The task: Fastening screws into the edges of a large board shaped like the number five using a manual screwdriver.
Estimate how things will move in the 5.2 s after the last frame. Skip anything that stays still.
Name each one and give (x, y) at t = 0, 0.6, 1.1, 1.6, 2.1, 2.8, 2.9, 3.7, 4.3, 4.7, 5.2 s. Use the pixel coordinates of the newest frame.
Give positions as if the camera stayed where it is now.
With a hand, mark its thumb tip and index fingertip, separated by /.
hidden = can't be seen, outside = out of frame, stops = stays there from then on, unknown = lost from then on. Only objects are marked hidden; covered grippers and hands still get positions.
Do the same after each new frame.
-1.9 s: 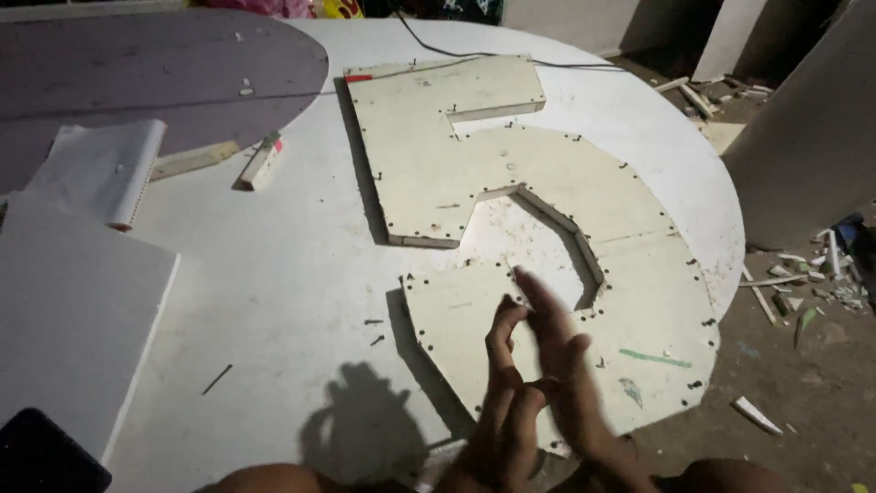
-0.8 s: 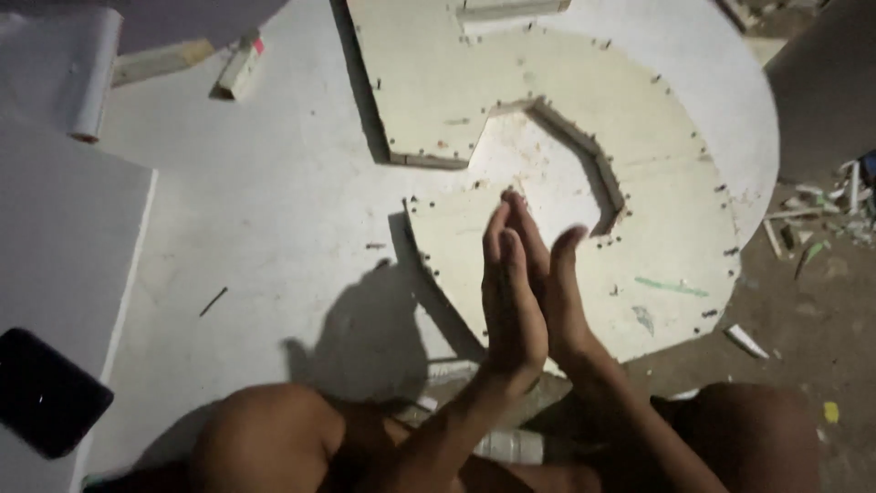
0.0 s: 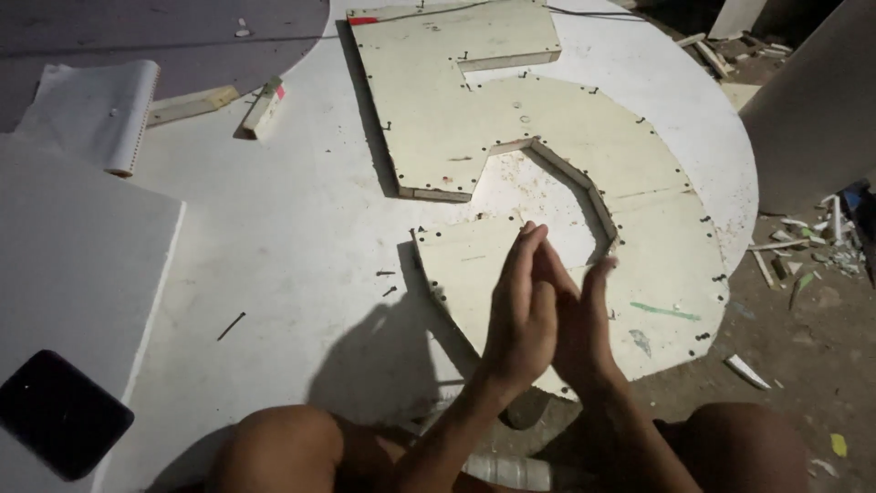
red-handled screwdriver: hidden hidden hidden (532, 312) hidden hidden hidden hidden (528, 310) (550, 322) (535, 325)
left hand: (545, 286)/(547, 229) (477, 250)/(476, 228) (508, 260)/(507, 227) (500, 270)/(486, 216) (566, 270)/(530, 222) (534, 269)/(518, 234) (538, 274)/(522, 234) (542, 264)/(528, 225) (500, 260)/(482, 206) (540, 248)/(565, 231) (533, 336)/(550, 338)
right hand: (623, 269)/(537, 235) (507, 345)/(518, 278) (613, 229)/(535, 201) (542, 322)/(551, 263) (623, 245)/(546, 210) (546, 291)/(531, 231) (556, 283)/(520, 227) (606, 381)/(632, 357) (575, 309)/(531, 256) (554, 329)/(545, 302) (554, 334)/(547, 305)

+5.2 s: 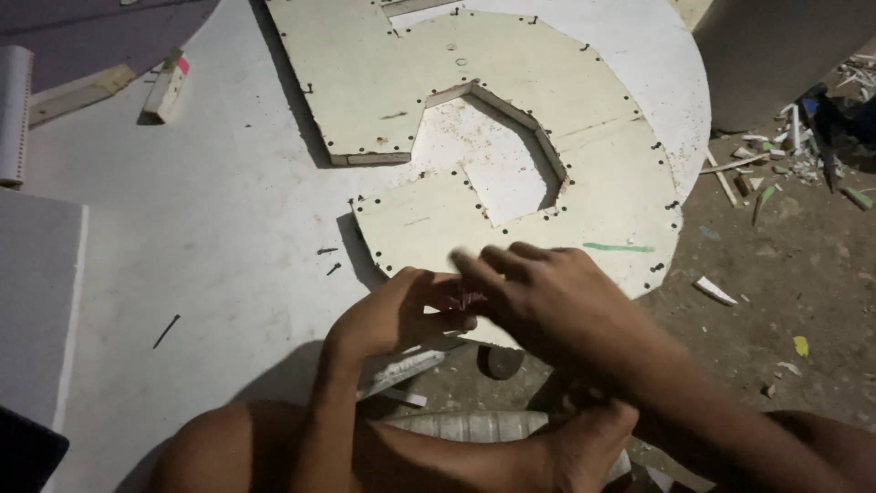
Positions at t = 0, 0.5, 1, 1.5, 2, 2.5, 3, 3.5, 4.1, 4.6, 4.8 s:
red-handled screwdriver: (465, 297) (472, 303) (478, 302) (479, 309) (493, 308) (491, 317) (477, 320) (480, 323) hidden hidden hidden
left hand: (466, 309)/(484, 308) (468, 320)/(490, 306) (474, 317)/(495, 301) (472, 324)/(494, 307) (500, 337)/(508, 297) (488, 362)/(508, 334) (490, 347)/(480, 344) (494, 346)/(480, 341) (495, 341)/(479, 341) (501, 337)/(516, 330) (530, 314)/(545, 311)
right hand: (483, 305)/(472, 276) (490, 310)/(486, 278) (496, 307)/(463, 278) (497, 318)/(486, 289) (507, 310)/(556, 317) (529, 351)/(497, 326) (499, 314)/(505, 297) (535, 296)/(502, 286) (527, 297)/(509, 287) (523, 328)/(544, 322) (542, 300)/(547, 292)

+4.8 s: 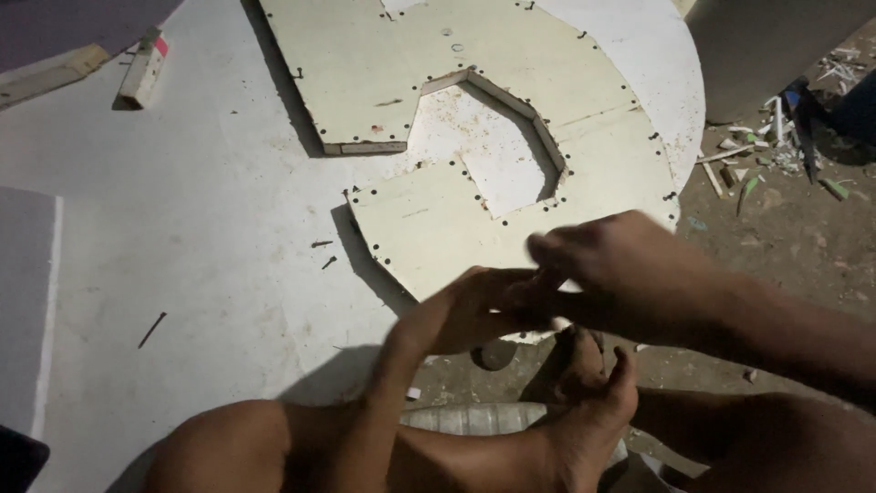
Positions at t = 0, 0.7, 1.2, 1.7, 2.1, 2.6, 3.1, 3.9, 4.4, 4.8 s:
red-handled screwdriver: hidden (573, 262) (572, 304) (599, 306) (603, 315) (600, 312) (592, 320) (586, 310) (583, 307) (592, 308)
left hand: (535, 311)/(549, 307) (567, 303)/(577, 296) (569, 323)/(575, 325) (575, 333)/(591, 295) (585, 348)/(606, 314) (575, 351)/(599, 308) (585, 349)/(598, 323) (577, 339)/(598, 306) (573, 337)/(593, 309) (574, 342)/(592, 312)
right hand: (547, 296)/(552, 288) (565, 283)/(582, 271) (592, 327)/(555, 281) (599, 330)/(603, 288) (639, 353)/(630, 306) (630, 356)/(606, 286) (634, 375)/(601, 313) (628, 365)/(598, 295) (638, 367)/(598, 289) (614, 345)/(618, 273)

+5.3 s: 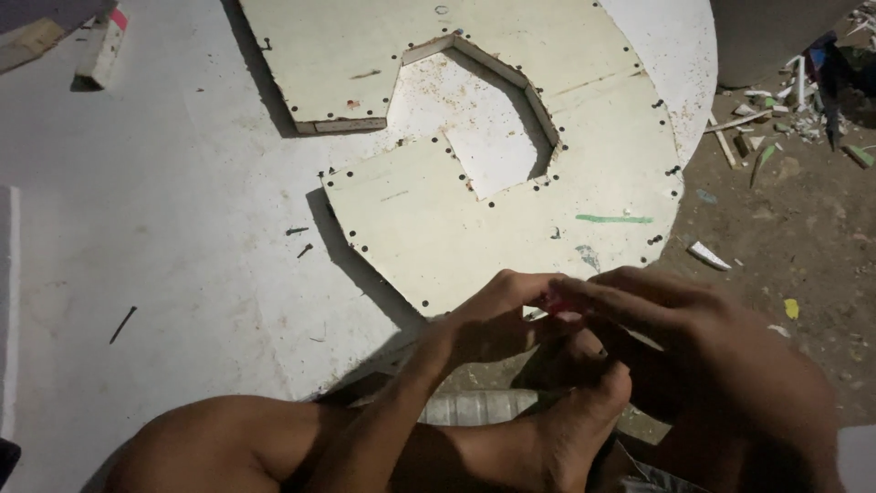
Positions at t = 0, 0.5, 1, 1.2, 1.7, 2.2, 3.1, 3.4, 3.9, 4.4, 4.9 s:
red-handled screwdriver: (558, 301) (568, 304) (573, 302) (577, 300) (580, 298) (582, 306) (576, 300) (575, 299) (578, 307) (576, 296) (572, 293)
left hand: (568, 332)/(579, 316) (575, 341)/(586, 317) (573, 334)/(589, 311) (572, 329)/(585, 309) (558, 331)/(580, 311) (564, 341)/(590, 305) (575, 324)/(588, 305) (574, 327)/(589, 306) (568, 334)/(597, 294) (575, 327)/(587, 306) (574, 324)/(584, 303)
right hand: (613, 378)/(559, 290) (615, 368)/(584, 300) (614, 341)/(592, 283) (616, 354)/(587, 275) (621, 342)/(600, 258) (623, 361)/(596, 297) (631, 355)/(607, 283) (635, 349)/(608, 280) (624, 313)/(655, 302) (631, 333)/(621, 287) (620, 333)/(622, 292)

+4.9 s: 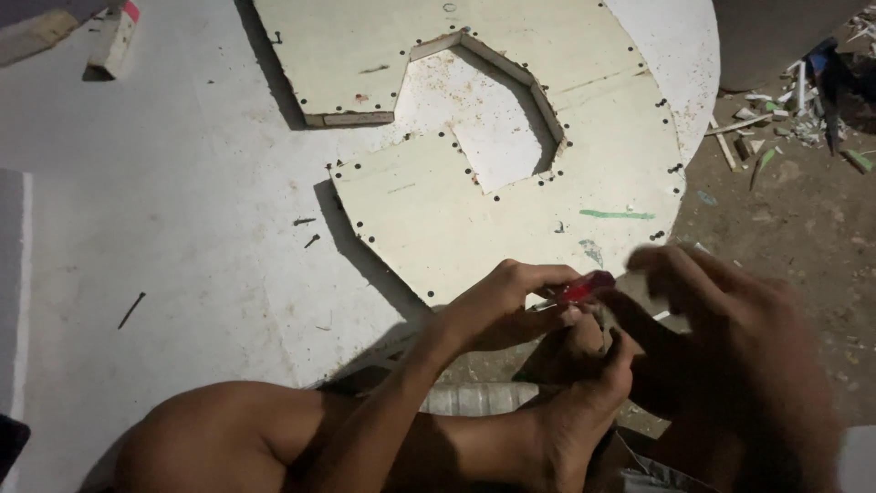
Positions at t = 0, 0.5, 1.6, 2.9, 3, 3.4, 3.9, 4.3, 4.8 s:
red-handled screwdriver: (578, 290) (577, 290) (577, 280) (585, 289) (585, 289) (584, 292) (585, 294) (588, 295) (595, 277)
left hand: (580, 320)/(589, 300) (563, 323)/(590, 296) (565, 318)/(583, 299) (559, 320)/(597, 282) (559, 320)/(597, 283) (555, 321)/(593, 281) (560, 319)/(593, 281) (552, 319)/(585, 279) (580, 314)/(595, 284)
right hand: (626, 330)/(628, 289) (618, 328)/(620, 274) (605, 314)/(599, 261) (647, 336)/(607, 269) (648, 335)/(602, 269) (646, 349)/(609, 278) (647, 344)/(609, 276) (641, 335)/(610, 274) (603, 294)/(619, 276)

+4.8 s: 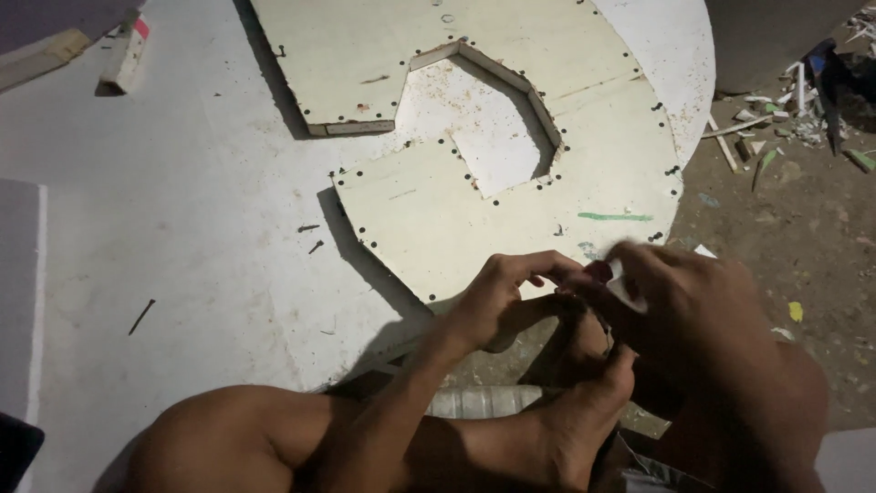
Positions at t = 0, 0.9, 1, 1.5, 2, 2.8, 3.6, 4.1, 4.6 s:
red-handled screwdriver: (590, 277) (587, 278) (585, 281) (590, 272) (585, 279) (575, 268) (567, 262) (541, 251) (548, 250)
left hand: (576, 314)/(590, 283) (566, 306)/(585, 267) (578, 307)/(590, 266) (574, 292)/(589, 266) (581, 300)/(586, 266) (559, 301)/(576, 260) (561, 282)/(583, 251) (552, 225)/(544, 273) (568, 219)/(572, 252)
right hand: (598, 294)/(614, 276) (622, 313)/(619, 263) (604, 283)/(627, 274) (634, 301)/(611, 248) (607, 279)/(633, 280) (570, 317)/(550, 337) (601, 323)/(575, 304) (566, 292)/(558, 300) (554, 299)/(551, 321)

